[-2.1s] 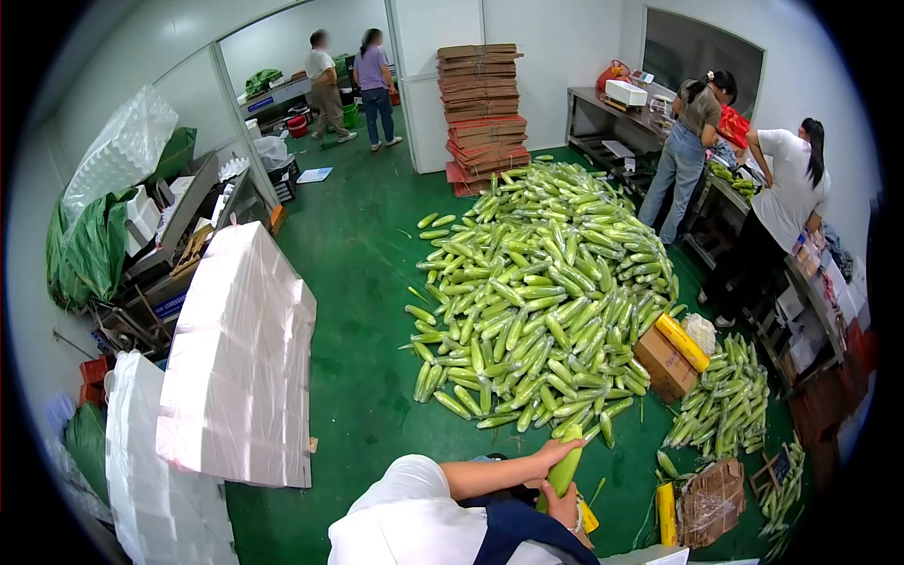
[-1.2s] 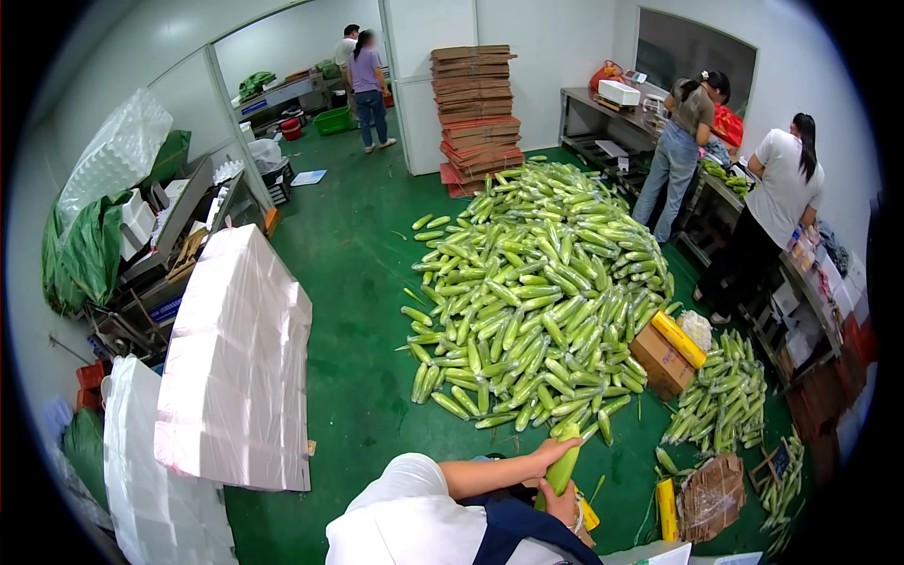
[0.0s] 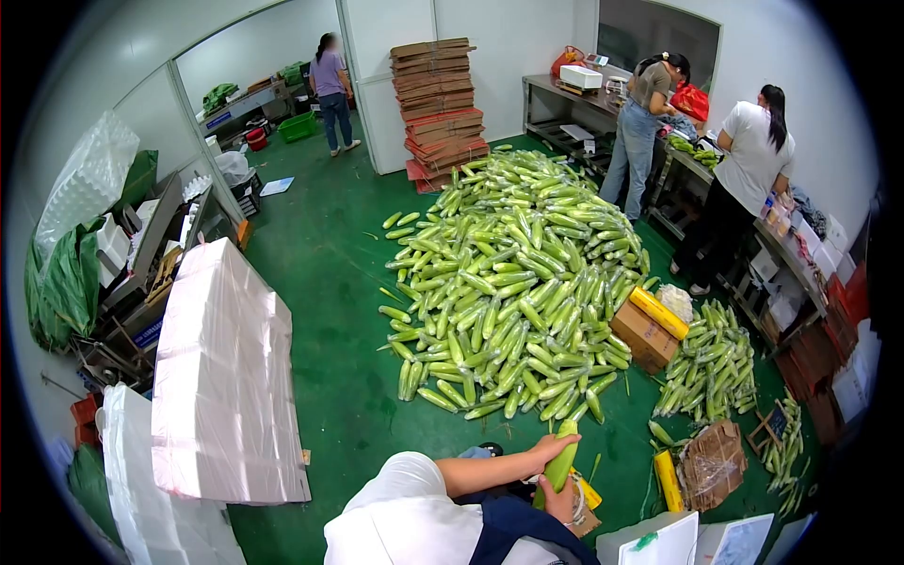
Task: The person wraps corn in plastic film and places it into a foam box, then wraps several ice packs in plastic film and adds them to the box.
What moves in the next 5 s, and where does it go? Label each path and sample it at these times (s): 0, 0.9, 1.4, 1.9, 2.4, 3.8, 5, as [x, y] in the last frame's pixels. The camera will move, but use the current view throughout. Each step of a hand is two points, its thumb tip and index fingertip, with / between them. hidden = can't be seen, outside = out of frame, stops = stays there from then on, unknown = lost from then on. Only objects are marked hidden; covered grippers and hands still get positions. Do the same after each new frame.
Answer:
ear of corn in green husk: [561, 460] [558, 462] [556, 462] [555, 461] [558, 464] [557, 483] [562, 488]
left hand: [579, 435]/[569, 447] [576, 438]/[567, 447] [575, 436]/[567, 449] [573, 436]/[564, 447] [576, 438]/[567, 450] [581, 459]/[566, 465] [578, 465]/[572, 473]
right hand: [541, 478]/[553, 474] [537, 480]/[549, 477] [537, 480]/[548, 477] [536, 479]/[547, 477] [539, 481]/[549, 478] [538, 499]/[549, 497] [545, 502]/[554, 501]

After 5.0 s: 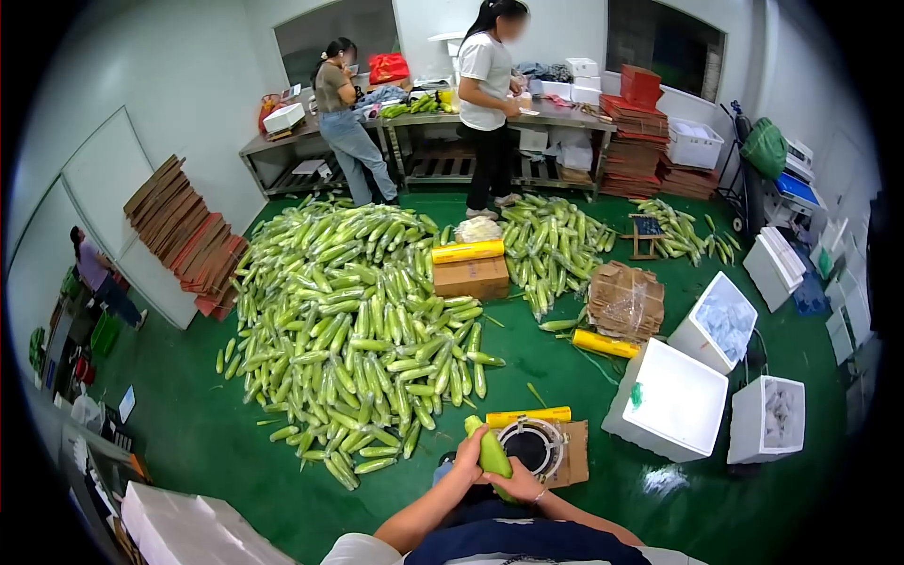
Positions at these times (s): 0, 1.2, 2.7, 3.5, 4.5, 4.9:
ear of corn in green husk: [492, 452] [545, 470] [452, 514] [500, 532] [519, 537] [535, 522]
small round stool with white legs: [528, 449] [528, 449] [529, 448] [563, 499] [538, 554] [534, 551]
left hand: [484, 426]/[490, 434] [523, 459]/[527, 463] [448, 501]/[448, 505] [500, 519]/[501, 515] [529, 538]/[514, 533] [543, 516]/[532, 510]
right hand: [486, 475]/[497, 465] [541, 490]/[547, 482] [516, 480]/[518, 478] [615, 475]/[616, 479] [558, 543]/[560, 552] [616, 492]/[622, 487]

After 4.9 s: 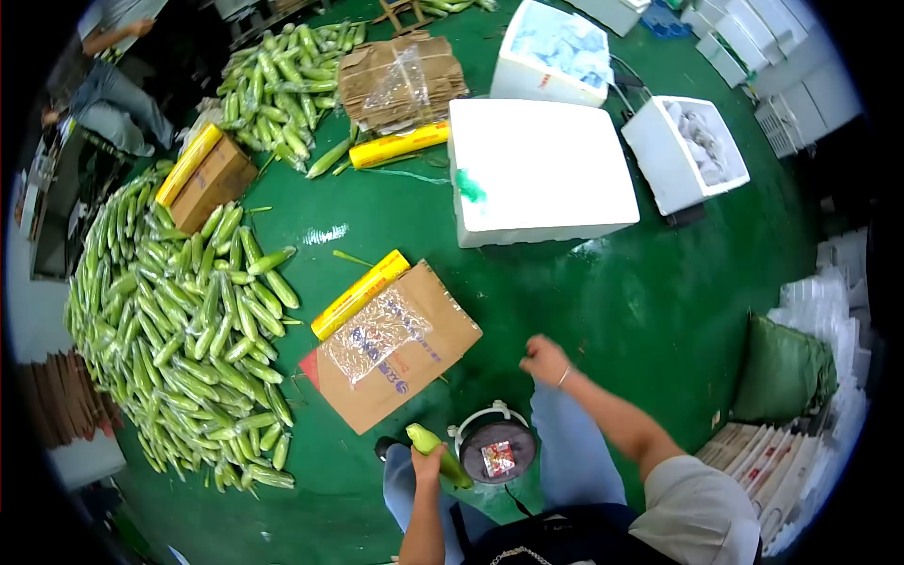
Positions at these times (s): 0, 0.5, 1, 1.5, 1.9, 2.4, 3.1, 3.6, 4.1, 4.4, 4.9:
ear of corn in green husk: [441, 456] [467, 417] [548, 323] [553, 226] [587, 154] [525, 63] [517, 74] [486, 156] [481, 216] [428, 321] [355, 402]
empty white foam box with green tape: [541, 169] [537, 175] [639, 240] [643, 260] stops
white foam box of blue ice packs: [555, 55] [555, 55] [555, 55] [555, 55] [555, 55] [557, 54] [550, 77] [545, 126] [523, 180] [515, 179] [515, 179]
left hand: [444, 444]/[426, 439] [461, 403]/[458, 405] [544, 303]/[532, 310] [544, 201]/[539, 214] [565, 128]/[584, 145] [544, 66]/[537, 53] [536, 80]/[532, 74] [511, 160]/[508, 151] [480, 191]/[467, 184] [414, 311]/[420, 294] [334, 385]/[347, 378]
right hand: [524, 363]/[530, 348] [584, 227]/[585, 207] [655, 306]/[659, 300] [605, 237]/[596, 232] [611, 154]/[603, 169] [594, 93]/[592, 87] [587, 105]/[584, 103] [569, 198]/[567, 192] [534, 260]/[536, 247] [546, 319]/[549, 307] [451, 320]/[452, 311]

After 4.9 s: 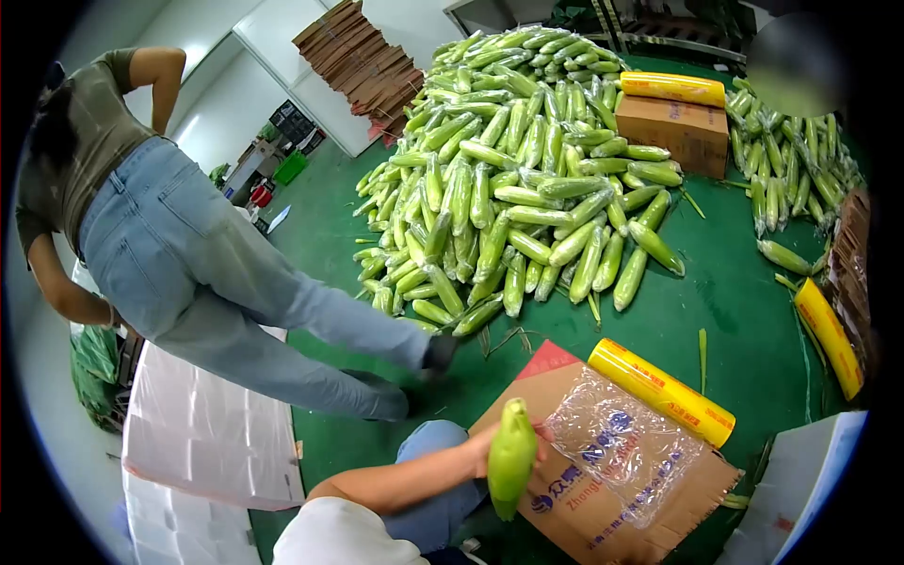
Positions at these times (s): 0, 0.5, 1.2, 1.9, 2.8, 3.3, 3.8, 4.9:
ear of corn in green husk: [511, 458] [483, 487] [529, 481] [471, 556] outside [619, 546] [605, 413] [626, 464]
left hand: [535, 418]/[553, 435] [500, 446]/[511, 470] [546, 443]/[555, 462] [499, 523]/[499, 547] outside [581, 409]/[571, 381] [568, 392]/[567, 396] [590, 462]/[616, 433]
right hand: [651, 539]/[663, 534] [647, 562]/[659, 556] [660, 562]/[666, 557] outside outside outside/[620, 562] [612, 448]/[636, 417] [678, 521]/[679, 522]

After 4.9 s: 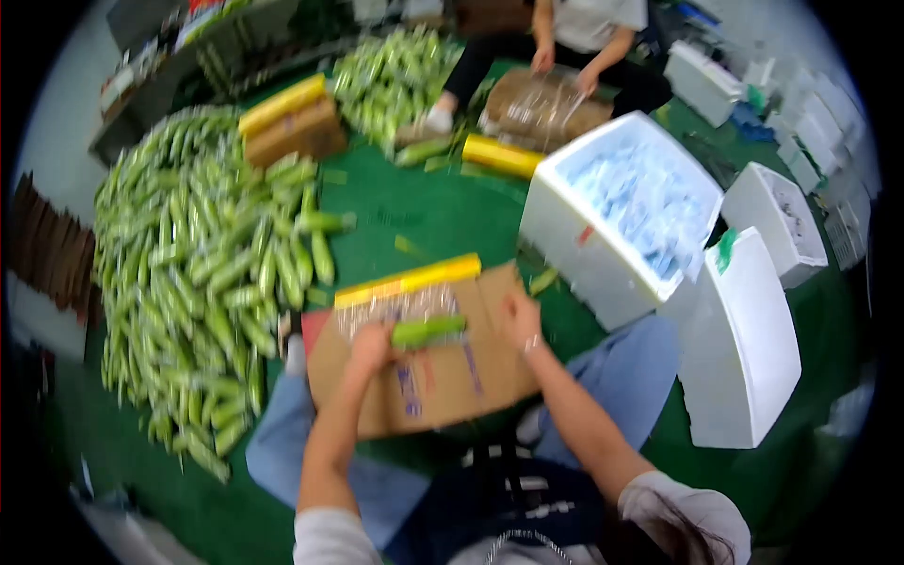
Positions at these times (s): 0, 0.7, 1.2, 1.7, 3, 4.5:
ear of corn in green husk: [427, 331] [434, 336] [438, 347] [455, 350] [428, 453] [220, 242]
left hand: [406, 355]/[396, 324] [414, 366]/[401, 337] [430, 363]/[416, 335] [451, 367]/[439, 351] [387, 458]/[393, 457] [214, 252]/[219, 254]
right hand: [499, 308]/[501, 308] [500, 300]/[501, 299] [444, 332]/[450, 314] [420, 335]/[414, 330] [445, 419]/[452, 421] [494, 346]/[496, 348]

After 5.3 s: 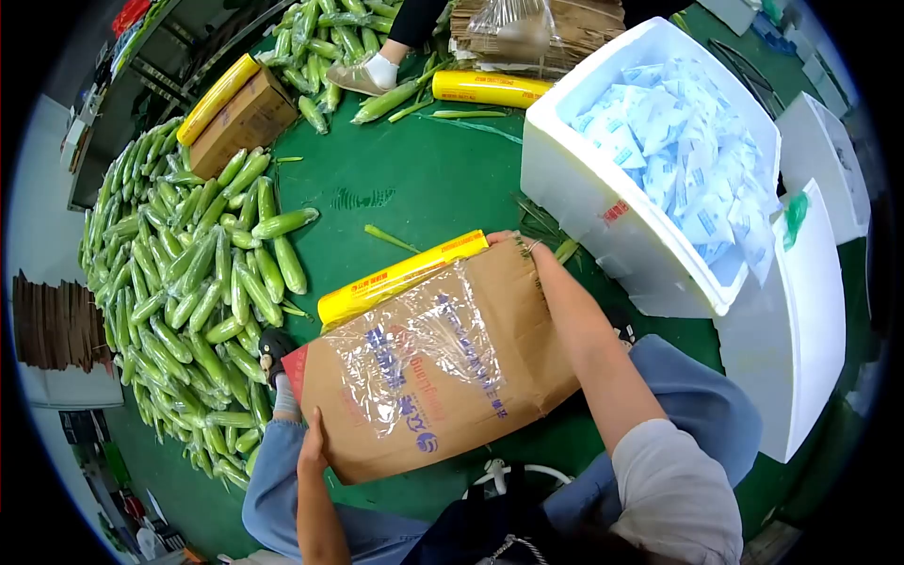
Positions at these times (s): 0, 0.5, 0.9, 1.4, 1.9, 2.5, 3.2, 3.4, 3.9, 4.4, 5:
cardboard box with blue and red print: [431, 360] [455, 359] [459, 354] [450, 371] stops
yellow roll of plastic film: [403, 277] [422, 267] stops
blue and white ice pack: hidden [745, 240] [750, 238] [794, 231] [404, 321] [442, 339] [444, 408] [463, 420] [470, 383] [518, 518] [517, 426]
left hand: [315, 410]/[331, 412] [340, 395]/[315, 394] [443, 382]/[421, 354] [398, 421]/[367, 413] [396, 411]/[393, 415] [428, 385]/[415, 345] [452, 424]/[448, 397] [458, 407]/[457, 400] [474, 403]/[443, 393] [526, 507]/[514, 502] [492, 489]/[482, 457]
right hand: [482, 243]/[474, 253] [504, 221]/[514, 222] [753, 215]/[764, 171] [800, 297]/[807, 222] [429, 360]/[408, 311] [443, 385]/[446, 335] [474, 443]/[460, 422] [502, 448]/[469, 422] [418, 374]/[425, 381] [445, 411]/[429, 385] [552, 414]/[546, 393]

